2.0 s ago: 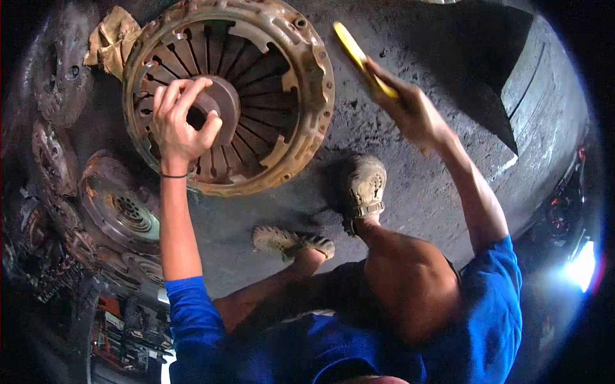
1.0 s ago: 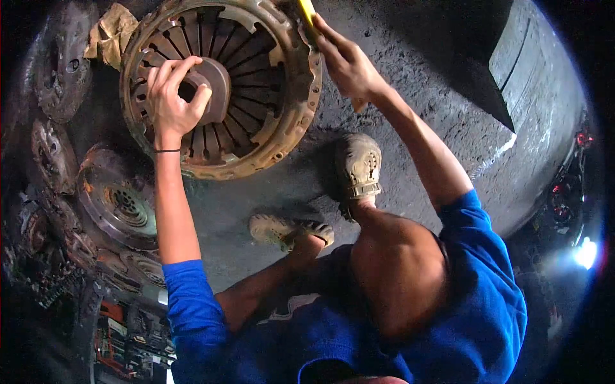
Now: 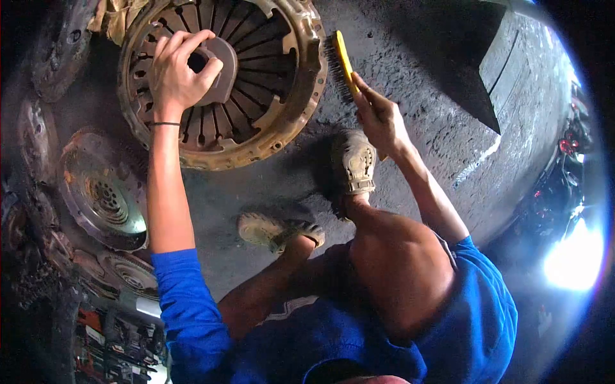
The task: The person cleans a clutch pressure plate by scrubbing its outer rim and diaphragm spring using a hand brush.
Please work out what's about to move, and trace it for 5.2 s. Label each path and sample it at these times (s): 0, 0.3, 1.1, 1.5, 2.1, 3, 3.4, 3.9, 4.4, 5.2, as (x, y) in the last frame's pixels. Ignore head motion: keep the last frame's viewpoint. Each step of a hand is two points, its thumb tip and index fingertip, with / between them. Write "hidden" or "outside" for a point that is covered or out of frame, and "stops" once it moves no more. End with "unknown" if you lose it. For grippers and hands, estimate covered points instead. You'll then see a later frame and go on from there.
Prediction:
yellow wire brush: (355, 88) (357, 81) (354, 59) (353, 49) (354, 44) (347, 95) (347, 96) (350, 109) (351, 104) (353, 97)
right hand: (358, 98)/(357, 76) (359, 88)/(355, 69) (364, 80)/(352, 50) (368, 72)/(353, 46) (372, 59)/(357, 45) (348, 107)/(347, 83) (353, 112)/(350, 91) (351, 115)/(351, 90) (353, 116)/(351, 92) (357, 109)/(352, 86)

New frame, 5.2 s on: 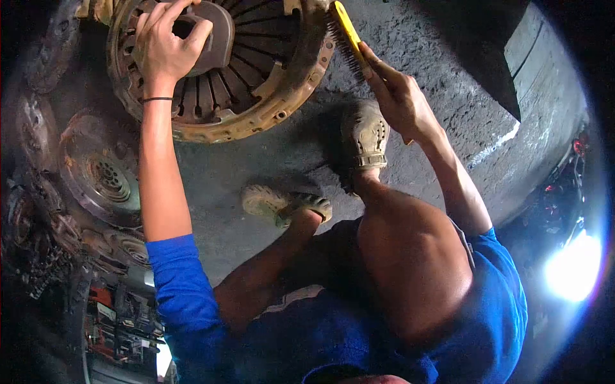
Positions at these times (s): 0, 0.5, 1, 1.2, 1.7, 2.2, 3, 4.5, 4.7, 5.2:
yellow wire brush: (366, 63) (366, 57) (368, 59) (369, 69) (370, 71) (367, 68) (361, 56) stops

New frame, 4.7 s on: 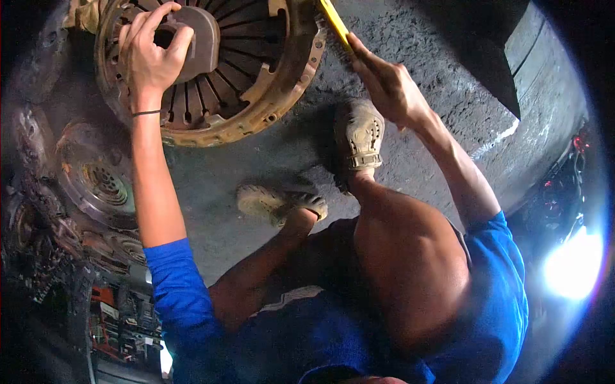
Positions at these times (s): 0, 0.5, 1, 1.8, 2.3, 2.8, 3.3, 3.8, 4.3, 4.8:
yellow wire brush: (352, 52) (352, 52) (352, 52) (370, 74) (353, 60) stops
right hand: (363, 77)/(356, 47) (359, 72)/(353, 43) (360, 72)/(353, 42) (371, 86)/(367, 54) (355, 79)/(354, 49) stops

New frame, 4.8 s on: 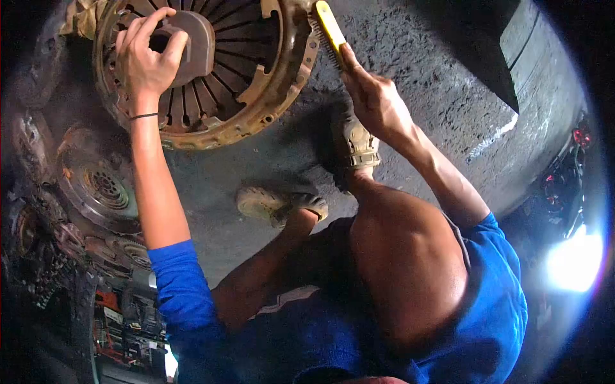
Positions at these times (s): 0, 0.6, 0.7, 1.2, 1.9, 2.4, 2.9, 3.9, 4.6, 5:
yellow wire brush: (345, 60) (343, 51) (344, 57) (339, 48) (363, 23) (360, 41) (336, 14) (347, 4) (352, 9) (344, 14)
right hand: (348, 80)/(345, 43) (346, 76)/(343, 40) (345, 74)/(342, 38) (346, 81)/(341, 41) (359, 44)/(357, 9) (351, 53)/(348, 22) (342, 28)/(338, 6) (364, 32)/(345, 4) (361, 26)/(346, 1) (356, 33)/(345, 5)

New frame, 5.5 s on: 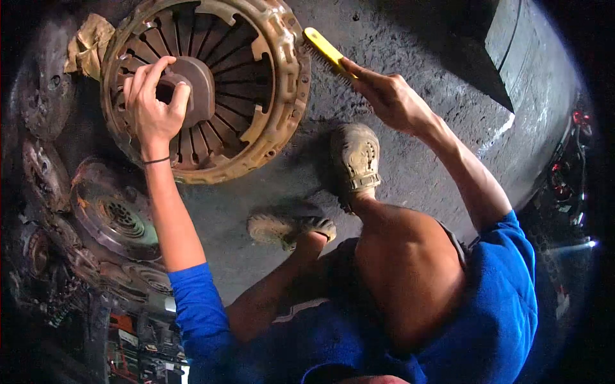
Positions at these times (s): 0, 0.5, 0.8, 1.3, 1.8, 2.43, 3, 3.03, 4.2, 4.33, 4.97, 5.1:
yellow wire brush: (352, 74) (326, 40) (327, 40) (351, 57) (338, 52) (341, 51) (331, 39) (331, 38) (346, 78) (366, 94) (381, 103) (377, 91)
left hand: (176, 83)/(172, 59) (177, 82)/(173, 58) (177, 82)/(174, 59) (179, 82)/(174, 60) (178, 83)/(174, 59) (179, 81)/(172, 60) (180, 81)/(173, 59) (180, 81)/(174, 59) (177, 83)/(162, 62) (182, 71)/(162, 52) (179, 81)/(165, 65) (178, 78)/(164, 63)
right hand: (356, 80)/(342, 53) (340, 62)/(326, 36) (341, 64)/(322, 35) (358, 74)/(341, 45) (344, 65)/(327, 42) (343, 53)/(329, 36) (346, 61)/(324, 32) (345, 59)/(322, 30) (358, 98)/(346, 71) (377, 106)/(376, 85) (380, 111)/(389, 85) (378, 110)/(374, 79)

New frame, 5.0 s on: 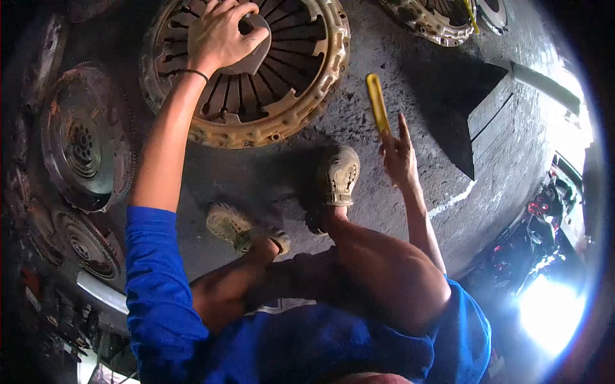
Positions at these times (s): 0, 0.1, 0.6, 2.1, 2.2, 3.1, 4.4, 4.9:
yellow wire brush: (384, 130) (389, 116) (363, 75) outside outside outside outside outside
left hand: (256, 30)/(254, 12) (257, 28)/(255, 10) (258, 28)/(255, 10) (260, 32)/(257, 13) (260, 32)/(257, 13) (258, 35)/(254, 14) (253, 33)/(246, 22) (256, 33)/(247, 21)
right hand: (384, 133)/(393, 120) (386, 129)/(389, 108) (367, 91)/(357, 57) outside outside outside outside outside

